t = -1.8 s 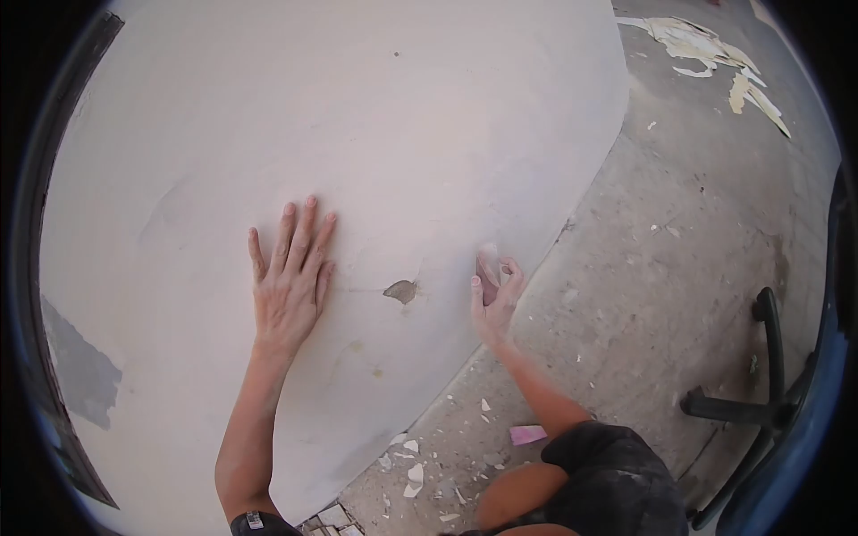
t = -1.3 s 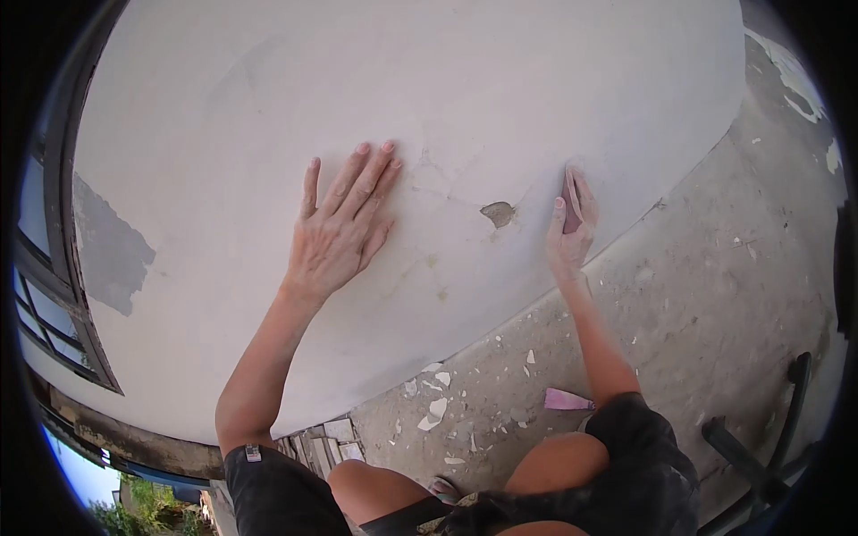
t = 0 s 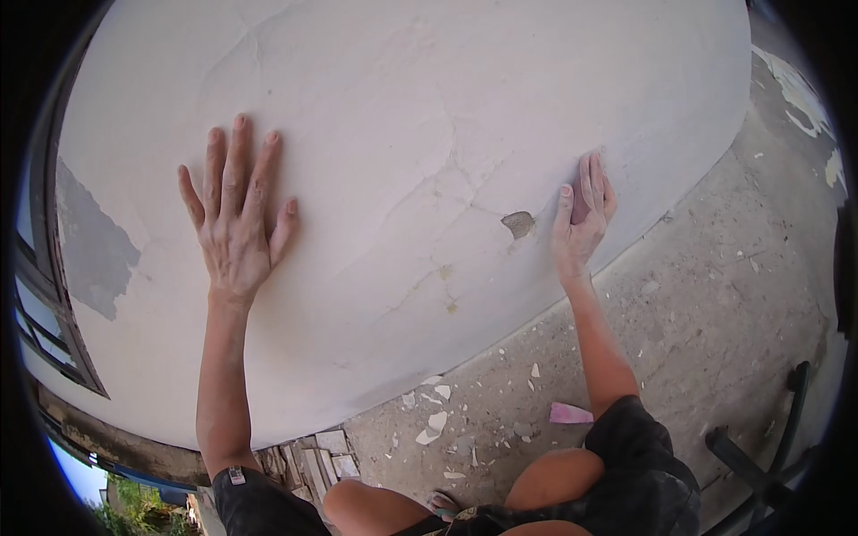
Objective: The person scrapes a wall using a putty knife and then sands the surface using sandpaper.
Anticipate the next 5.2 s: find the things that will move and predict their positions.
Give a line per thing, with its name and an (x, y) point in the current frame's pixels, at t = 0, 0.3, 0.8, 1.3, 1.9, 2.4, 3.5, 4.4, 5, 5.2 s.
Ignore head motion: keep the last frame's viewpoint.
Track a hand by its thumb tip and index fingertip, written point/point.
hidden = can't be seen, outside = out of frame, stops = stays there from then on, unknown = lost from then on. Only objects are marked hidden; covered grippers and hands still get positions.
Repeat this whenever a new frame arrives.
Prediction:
maroon sandpaper sheet: (583, 192) (476, 194) (557, 43) (430, 152) outside (401, 47) outside outside outside (619, 97)
right hand: (570, 188)/(583, 161) (477, 196)/(453, 180) (511, 78)/(502, 40) (458, 122)/(429, 94) (507, 11)/outside (446, 19)/outside (433, 10)/outside outside outside/(550, 7) (594, 88)/(594, 108)

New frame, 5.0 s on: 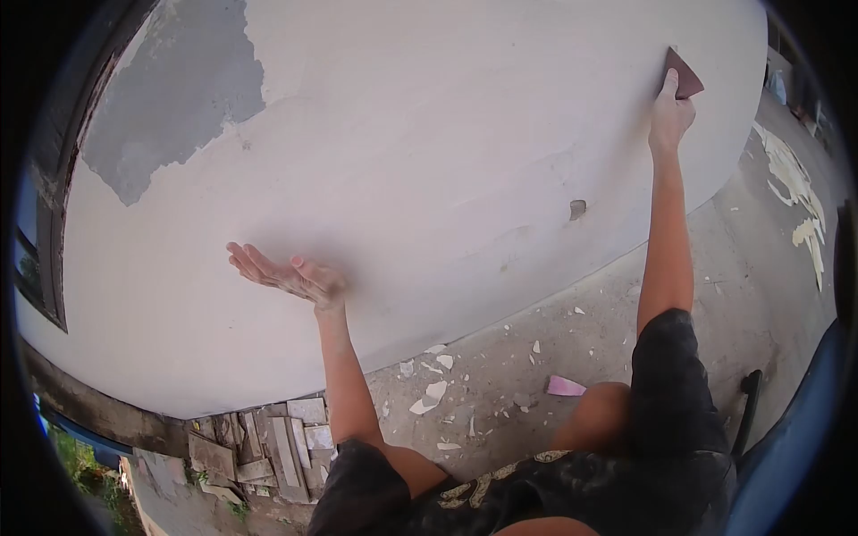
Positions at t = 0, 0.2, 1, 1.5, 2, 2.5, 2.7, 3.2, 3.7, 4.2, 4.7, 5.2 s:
maroon sandpaper sheet: (681, 76) (674, 147) (675, 199) (655, 181) (570, 191) (602, 172) (552, 207) (607, 170) (579, 179) (535, 262) (539, 327) (491, 337)
left hand: (293, 259)/(243, 244) (316, 235)/(268, 212) (569, 144)/(593, 112) (567, 34)/(584, 1) (567, 40)/(578, 4) (551, 35)/outside (546, 29)/outside (537, 26)/outside (569, 37)/outside (558, 28)/outside (536, 330)/(539, 305) (485, 351)/(486, 340)
right hand: (663, 68)/(652, 80) (665, 138)/(653, 148) (679, 191)/(669, 192) (619, 182)/(631, 162) (569, 195)/(572, 173) (595, 182)/(597, 162) (554, 207)/(550, 190) (595, 180)/(594, 162) (569, 193)/(568, 174) (537, 284)/(529, 266) (533, 324)/(521, 320) (570, 345)/(571, 344)

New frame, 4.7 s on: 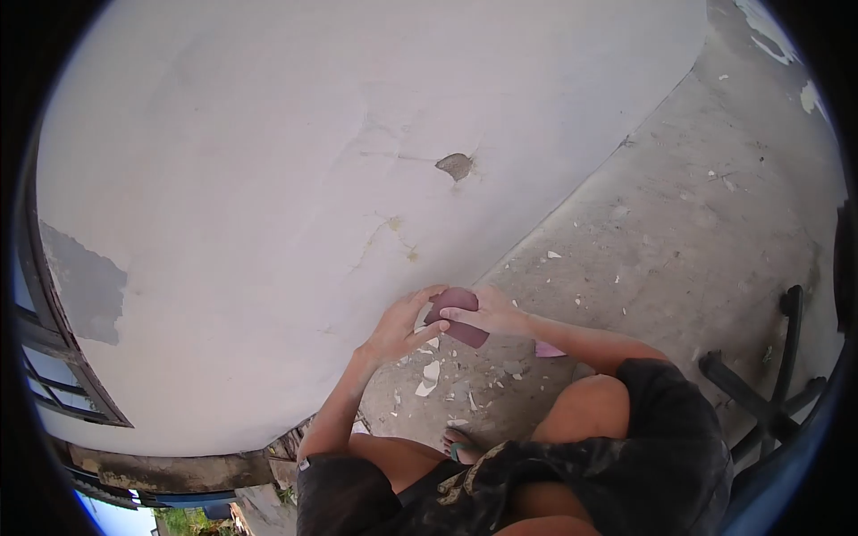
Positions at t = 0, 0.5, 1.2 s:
maroon sandpaper sheet: (457, 315) (420, 331) (396, 366)
pink putty knife: (550, 350) (550, 350) (588, 352)
left hand: (447, 323)/(445, 293) (416, 348)/(416, 335) (392, 386)/(385, 373)
right hand: (446, 315)/(448, 305) (524, 314)/(530, 309) (586, 357)/(585, 347)

